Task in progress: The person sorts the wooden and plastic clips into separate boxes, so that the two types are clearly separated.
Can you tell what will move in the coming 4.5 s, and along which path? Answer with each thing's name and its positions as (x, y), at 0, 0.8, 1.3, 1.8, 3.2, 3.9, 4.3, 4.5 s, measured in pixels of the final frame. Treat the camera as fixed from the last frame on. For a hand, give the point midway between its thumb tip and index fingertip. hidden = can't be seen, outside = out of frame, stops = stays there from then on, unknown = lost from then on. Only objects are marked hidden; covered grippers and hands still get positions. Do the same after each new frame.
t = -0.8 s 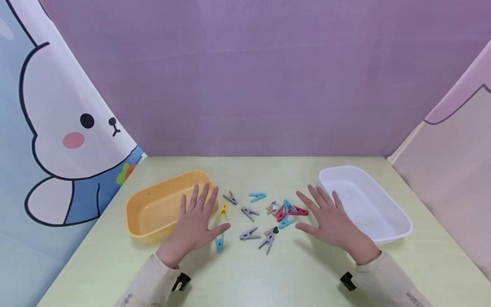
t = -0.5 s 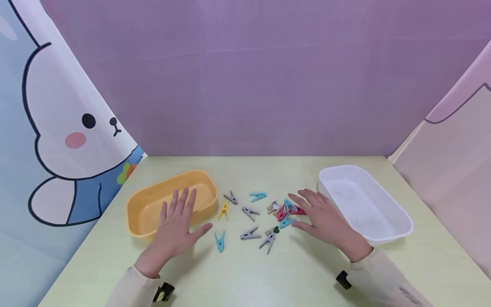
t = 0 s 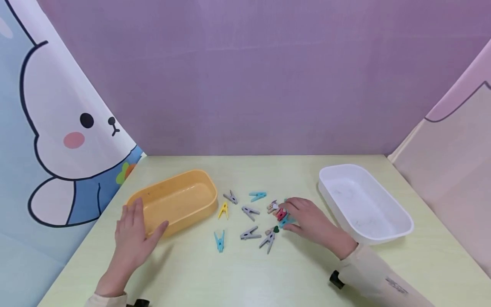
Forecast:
wooden clip with green heart: (272, 230) (272, 230) (271, 230) (270, 229) (256, 206) (236, 196) (225, 191) (214, 188)
left hand: (151, 210) (126, 220) stops
right hand: (280, 218) (272, 229) (271, 230) (271, 228) (255, 204) (235, 194) (223, 189) (214, 187)

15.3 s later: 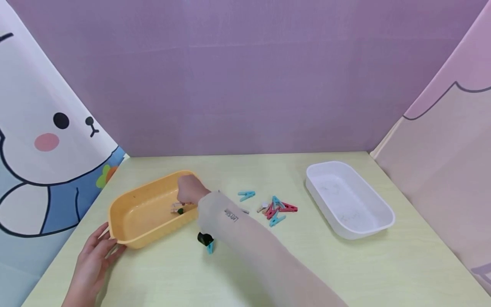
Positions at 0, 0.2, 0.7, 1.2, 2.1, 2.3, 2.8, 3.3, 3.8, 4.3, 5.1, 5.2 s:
right hand: (183, 198) (184, 198) (188, 198) (191, 195) (223, 198) (233, 200) (255, 202) (261, 205) (262, 206) (263, 206) (257, 201) (256, 201)

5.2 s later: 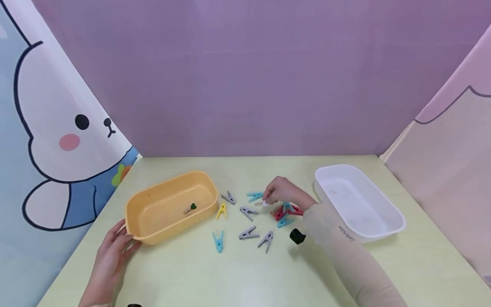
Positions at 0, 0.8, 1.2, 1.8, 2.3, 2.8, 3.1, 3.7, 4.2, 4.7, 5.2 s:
wooden clip with white decoration: (262, 203) (250, 197) (242, 195) (227, 193) (213, 192) (201, 191) (194, 192) (191, 202) (192, 212) stops
right hand: (264, 202) (251, 196) (242, 194) (228, 191) (215, 190) (202, 190) (195, 191) (191, 200) (191, 199) (189, 197) (209, 192)

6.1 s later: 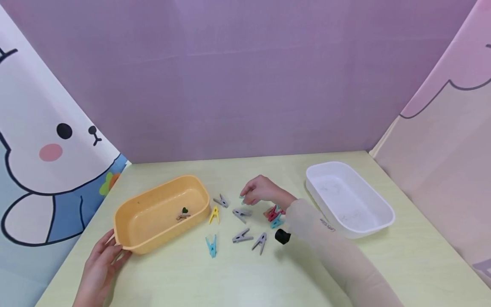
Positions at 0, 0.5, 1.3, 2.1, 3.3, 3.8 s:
small tan wooden clip: (268, 212) (268, 212) (268, 212) (262, 208) (250, 195) (236, 190)
right hand: (241, 199) (256, 202) (264, 209) (262, 208) (249, 195) (234, 189)

